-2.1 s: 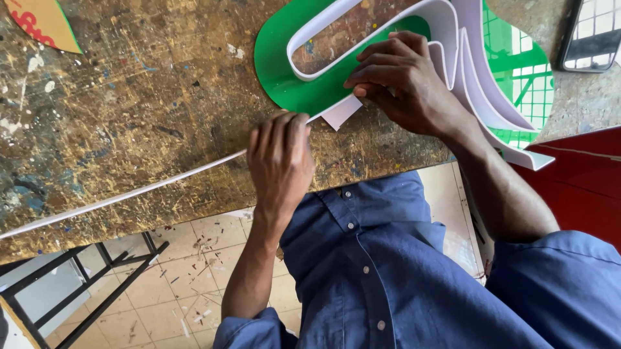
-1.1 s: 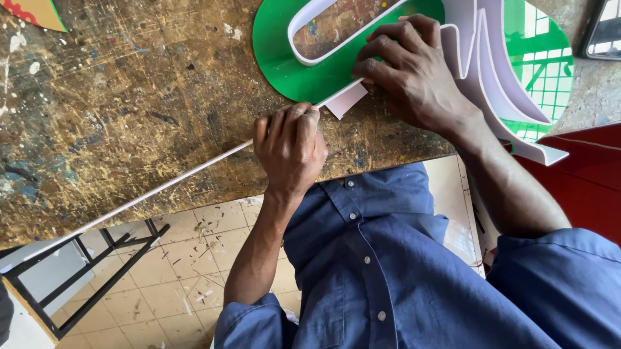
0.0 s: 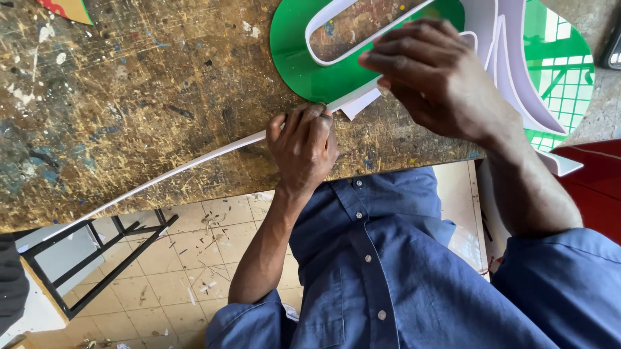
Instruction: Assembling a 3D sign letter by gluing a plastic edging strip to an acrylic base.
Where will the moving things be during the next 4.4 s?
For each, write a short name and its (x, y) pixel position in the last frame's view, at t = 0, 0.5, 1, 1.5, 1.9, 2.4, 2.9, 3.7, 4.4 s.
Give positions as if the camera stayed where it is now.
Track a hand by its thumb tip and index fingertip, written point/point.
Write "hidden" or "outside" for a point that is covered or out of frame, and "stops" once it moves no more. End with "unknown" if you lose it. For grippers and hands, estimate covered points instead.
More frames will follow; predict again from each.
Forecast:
long white plastic edging strip: (258, 137) (257, 137) (257, 139) (257, 136) (251, 139) (231, 130) (231, 136) (231, 135) (261, 129)
left hand: (327, 107)/(328, 127) (323, 108)/(328, 115) (326, 109)/(328, 123) (324, 109)/(327, 127) (312, 115)/(318, 108) (287, 118)/(305, 115) (288, 118)/(306, 116) (283, 124)/(306, 118) (251, 130)/(245, 128)
right hand: (375, 78)/(360, 60) (341, 39)/(312, 22) (342, 41)/(311, 22) (283, 44)/(296, 3) (280, 50)/(298, 12) (282, 55)/(295, 11) (283, 58)/(292, 7) (282, 57)/(297, 12) (291, 58)/(295, 10)

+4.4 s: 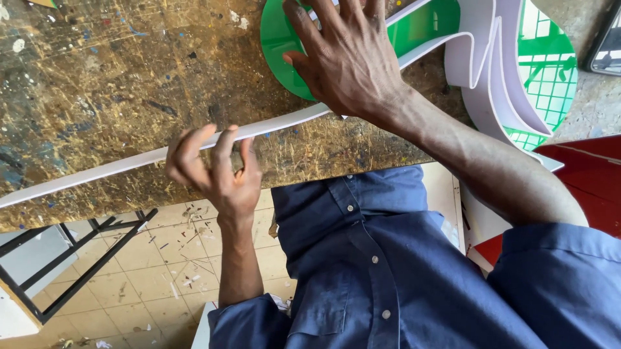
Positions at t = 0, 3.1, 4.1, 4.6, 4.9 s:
long white plastic edging strip: (254, 129) (267, 84) (268, 84) (274, 89) (275, 89)
left hand: (243, 131)/(237, 128) (290, 90)/(242, 49) (290, 94)/(266, 63) (291, 94)/(279, 68) (290, 93)/(270, 60)

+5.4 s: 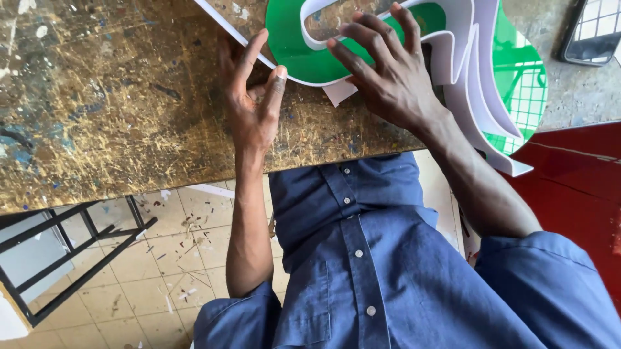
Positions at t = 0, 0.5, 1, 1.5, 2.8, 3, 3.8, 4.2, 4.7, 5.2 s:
long white plastic edging strip: (268, 63) (269, 63) (268, 63) (271, 63) (240, 40) (239, 46) (246, 59) (242, 58) (250, 59) (253, 53)
small white plastic scrap: (340, 92) (340, 92) (340, 92) (340, 92) (341, 87) (327, 88) (312, 99) stops
left hand: (281, 68)/(265, 36) (284, 69)/(268, 35) (284, 71)/(268, 36) (285, 70)/(273, 37) (277, 67)/(273, 57) (278, 70)/(272, 59) (285, 81)/(277, 70) (273, 79)/(267, 68) (278, 85)/(274, 72) (280, 82)/(277, 69)
right hand: (343, 65)/(333, 41) (343, 63)/(342, 60) (350, 63)/(335, 56) (348, 60)/(332, 51) (353, 111)/(345, 94) (340, 114)/(332, 98) (363, 66)/(364, 74) (360, 72)/(343, 70) (366, 68)/(350, 80) (366, 70)/(352, 81)

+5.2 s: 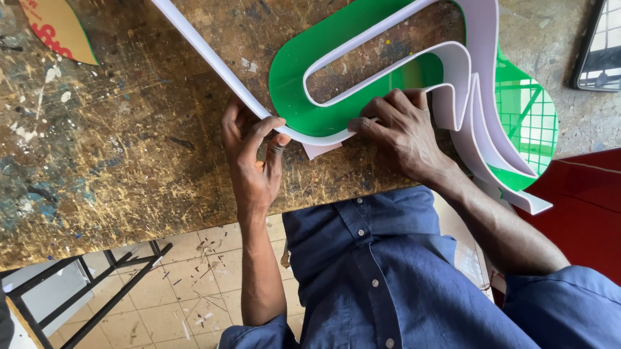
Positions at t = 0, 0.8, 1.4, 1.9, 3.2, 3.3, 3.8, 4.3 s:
left hand: (288, 137)/(284, 124) (288, 136)/(286, 122) (289, 132)/(287, 115) (288, 131)/(289, 116) (291, 135)/(258, 101) (291, 135)/(258, 102) (292, 137)/(290, 111) (287, 134)/(284, 113)
right hand: (371, 120)/(358, 130) (367, 121)/(358, 130) (372, 119)/(354, 129) (369, 118)/(357, 130) (364, 127)/(339, 117) stops

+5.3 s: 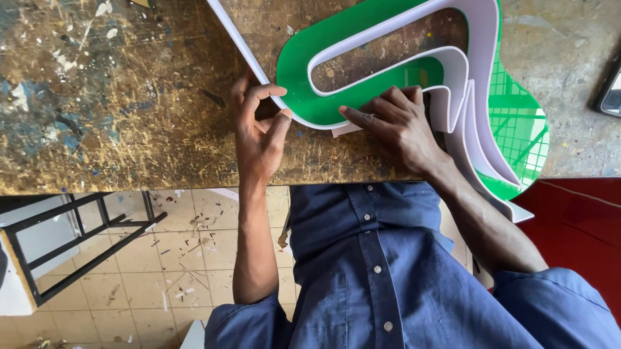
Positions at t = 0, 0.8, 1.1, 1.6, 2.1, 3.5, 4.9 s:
long white plastic edging strip: (263, 79) (265, 79) (267, 83) (269, 82) (271, 85) (285, 111) (285, 111)
right hand: (369, 121)/(341, 110) (365, 117)/(351, 116) (367, 119)/(348, 110) (373, 117)/(355, 103) (368, 111)/(353, 100) (382, 102)/(372, 113) (381, 104)/(369, 116)

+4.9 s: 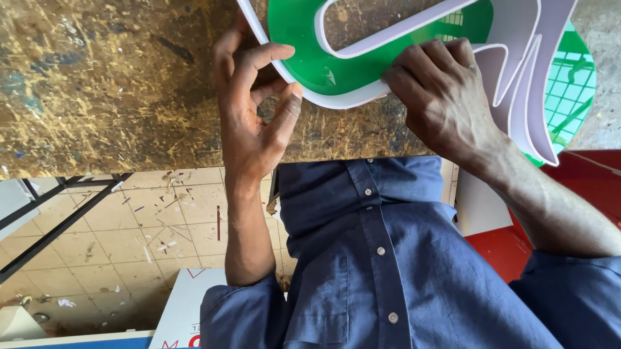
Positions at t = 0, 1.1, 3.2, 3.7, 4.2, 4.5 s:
long white plastic edging strip: (282, 72) (263, 40) (275, 28) outside (246, 13) (255, 25)
right hand: (411, 63)/(394, 79) (418, 66)/(392, 79) (373, 70)/(374, 72) (367, 75)/(370, 74) (392, 83)/(390, 79) (394, 81)/(396, 83)

